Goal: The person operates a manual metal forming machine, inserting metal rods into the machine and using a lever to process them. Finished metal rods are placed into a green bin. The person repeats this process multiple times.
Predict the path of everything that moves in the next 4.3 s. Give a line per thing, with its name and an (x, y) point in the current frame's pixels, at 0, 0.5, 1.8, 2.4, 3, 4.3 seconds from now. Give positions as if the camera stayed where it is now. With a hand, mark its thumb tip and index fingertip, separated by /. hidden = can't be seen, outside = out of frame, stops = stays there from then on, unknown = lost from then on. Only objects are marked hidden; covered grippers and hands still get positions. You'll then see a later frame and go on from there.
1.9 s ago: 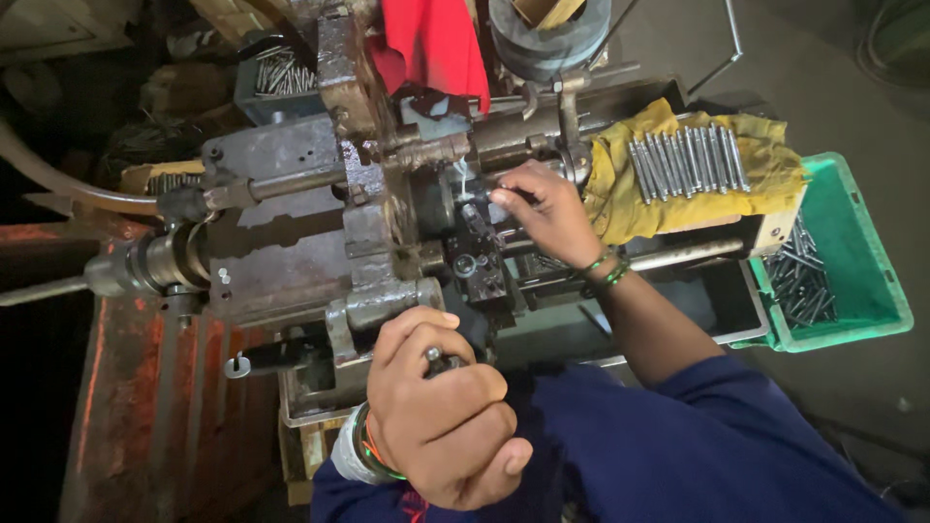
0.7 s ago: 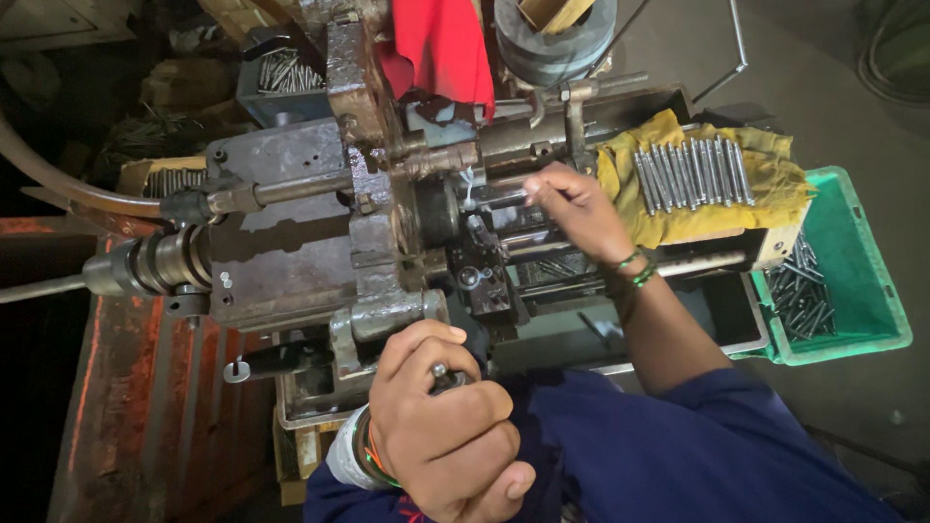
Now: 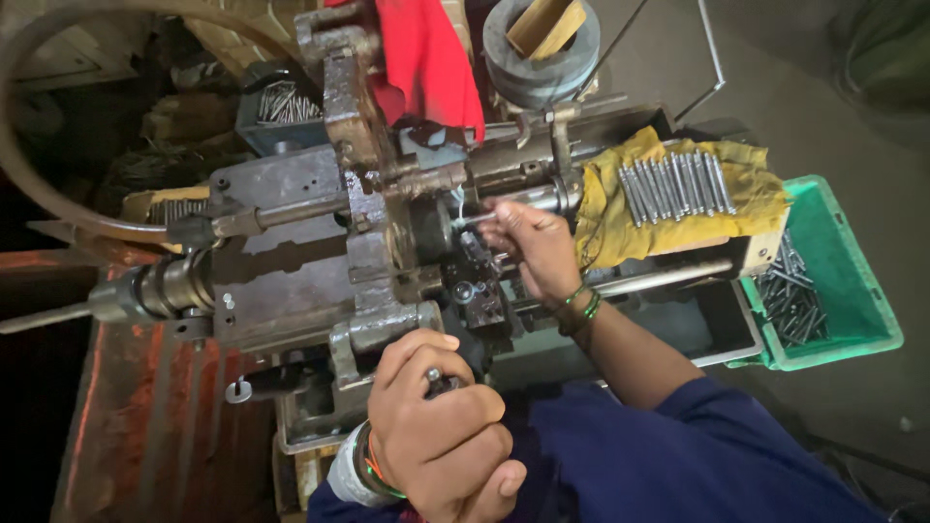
left hand: (523, 463)/(491, 435) (522, 471)/(487, 448) stops
right hand: (508, 211)/(492, 204) (493, 237)/(461, 214) (509, 269)/(469, 229) stops

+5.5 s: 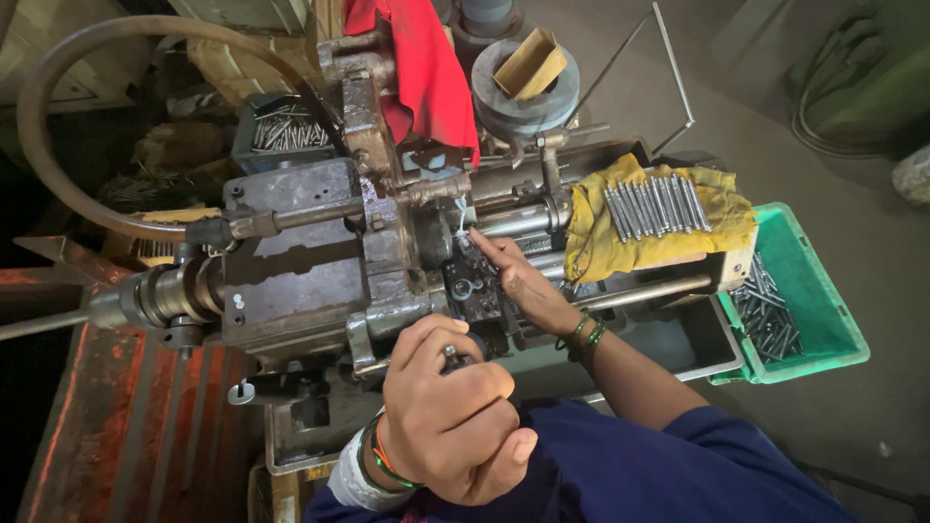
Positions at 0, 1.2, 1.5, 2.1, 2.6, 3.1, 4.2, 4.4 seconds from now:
machine hand lever with metal tip: (450, 356) (451, 356) (448, 355) (437, 362) (442, 359) (440, 361) (440, 381) (448, 385)
short steel rod: (613, 214) (613, 214) hidden hidden hidden (623, 196) (571, 207) (567, 216)
left hand: (533, 431)/(494, 419) (533, 430)/(496, 419) (529, 428)/(494, 414) (518, 437)/(483, 423) (520, 433)/(485, 423) (516, 428)/(487, 419) (535, 447)/(497, 434) (544, 448)/(500, 437)
right hand: (508, 274)/(472, 233) (507, 274)/(473, 232) (514, 258)/(498, 220) (607, 197)/(619, 187) (608, 199)/(625, 190) (617, 196)/(633, 180) (546, 203)/(544, 197) (540, 211)/(538, 203)

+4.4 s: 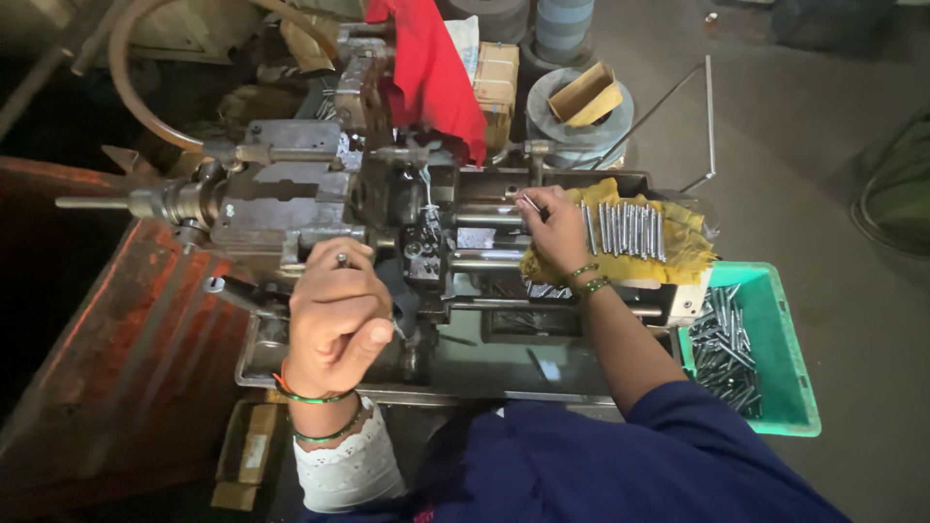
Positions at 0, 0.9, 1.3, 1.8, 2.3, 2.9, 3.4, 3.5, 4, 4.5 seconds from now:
machine hand lever with metal tip: (343, 261) (333, 253) (352, 255) (359, 259) (359, 260) (359, 254) (354, 253) (355, 250) (365, 252) (362, 254)
short steel rod: (532, 205) (529, 208) (528, 211) (529, 207) (527, 205) (523, 206) (527, 199) (524, 197) (460, 207) (443, 203)
left hand: (400, 327)/(380, 324) (389, 301)/(368, 326) (412, 318)/(384, 316) (416, 325)/(388, 323) (415, 328)/(386, 323) (414, 322)/(385, 318) (413, 318)/(386, 315) (415, 315)/(387, 313) (425, 318)/(398, 314) (422, 317)/(395, 316)
right hand: (520, 204)/(521, 196) (517, 208)/(519, 199) (517, 213)/(526, 211) (523, 212)/(530, 207) (522, 210)/(529, 202) (519, 210)/(525, 203) (526, 201)/(533, 195) (527, 198)/(533, 192) (466, 207)/(473, 208) (451, 198)/(464, 214)

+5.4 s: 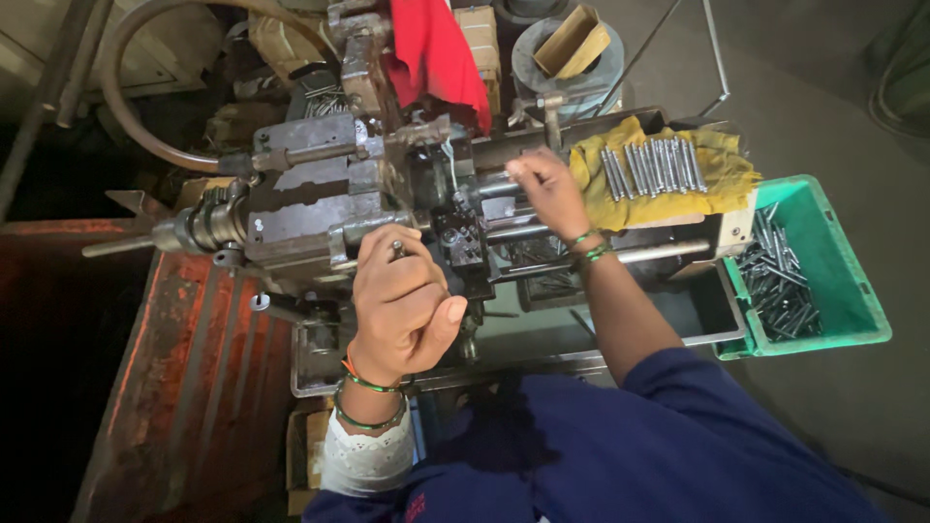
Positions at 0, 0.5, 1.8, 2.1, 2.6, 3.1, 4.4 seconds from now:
short steel rod: (514, 174) (475, 177) hidden hidden hidden hidden hidden
right hand: (509, 168)/(511, 176) (506, 167)/(494, 164) (492, 219)/(465, 187) (489, 225)/(463, 188) (482, 224)/(458, 188) stops

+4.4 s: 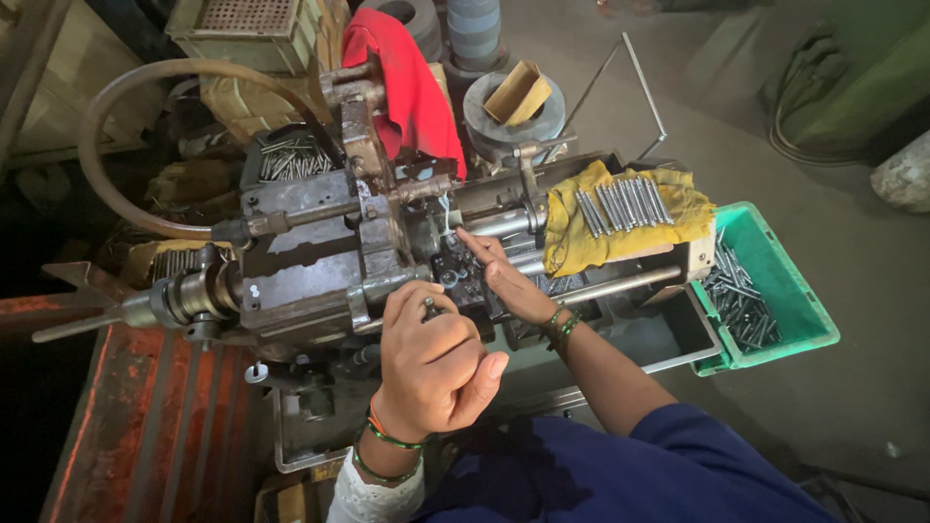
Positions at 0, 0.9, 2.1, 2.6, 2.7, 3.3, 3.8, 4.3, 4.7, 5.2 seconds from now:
short steel rod: (586, 214) (586, 214) (586, 214) hidden hidden hidden (579, 188) (490, 224) (492, 226) (500, 229)
left hand: (507, 351)/(476, 360) (512, 354)/(479, 359) (489, 395)/(484, 361) (491, 386)/(478, 369) (492, 384)/(476, 374) (495, 385)/(481, 380) (493, 374)/(481, 375) stops
right hand: (491, 268)/(459, 231) (493, 267)/(462, 230) (495, 261)/(463, 223) (554, 208)/(553, 194) (570, 199)/(572, 187) (577, 193)/(587, 185) (565, 192)/(570, 177) (486, 222)/(484, 232) (485, 226)/(486, 237) (484, 235)/(491, 246)

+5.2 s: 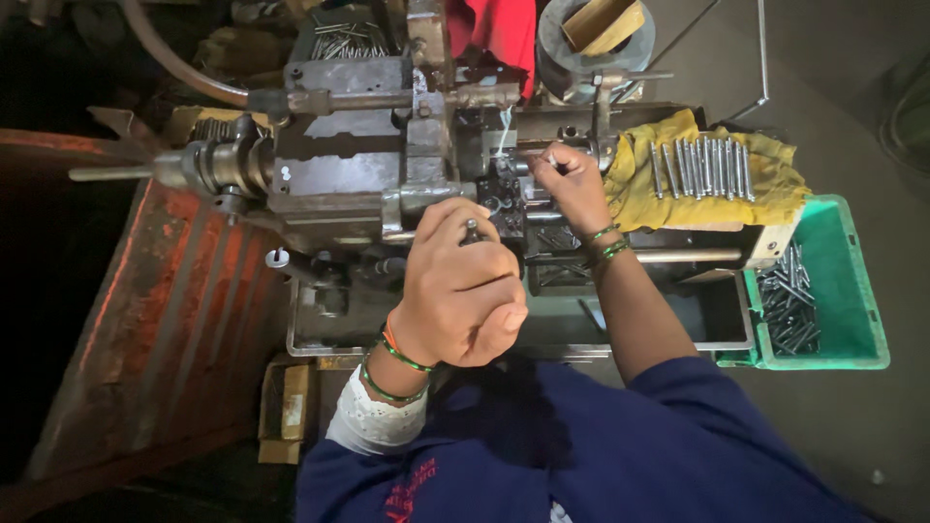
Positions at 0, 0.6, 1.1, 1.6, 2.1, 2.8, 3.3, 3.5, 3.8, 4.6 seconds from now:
short steel rod: (554, 161) (549, 162) (546, 163) (551, 167) (558, 164) (561, 160) (555, 149) (554, 149) (547, 150) (500, 150)
right hand: (535, 165)/(540, 178) (529, 159)/(526, 156) (523, 164)/(522, 166) (526, 170)/(523, 161) (527, 167)/(525, 164) (528, 167)/(533, 166) (537, 155)/(531, 140) (537, 156)/(532, 138) (532, 159)/(531, 151) (503, 141)/(514, 159)

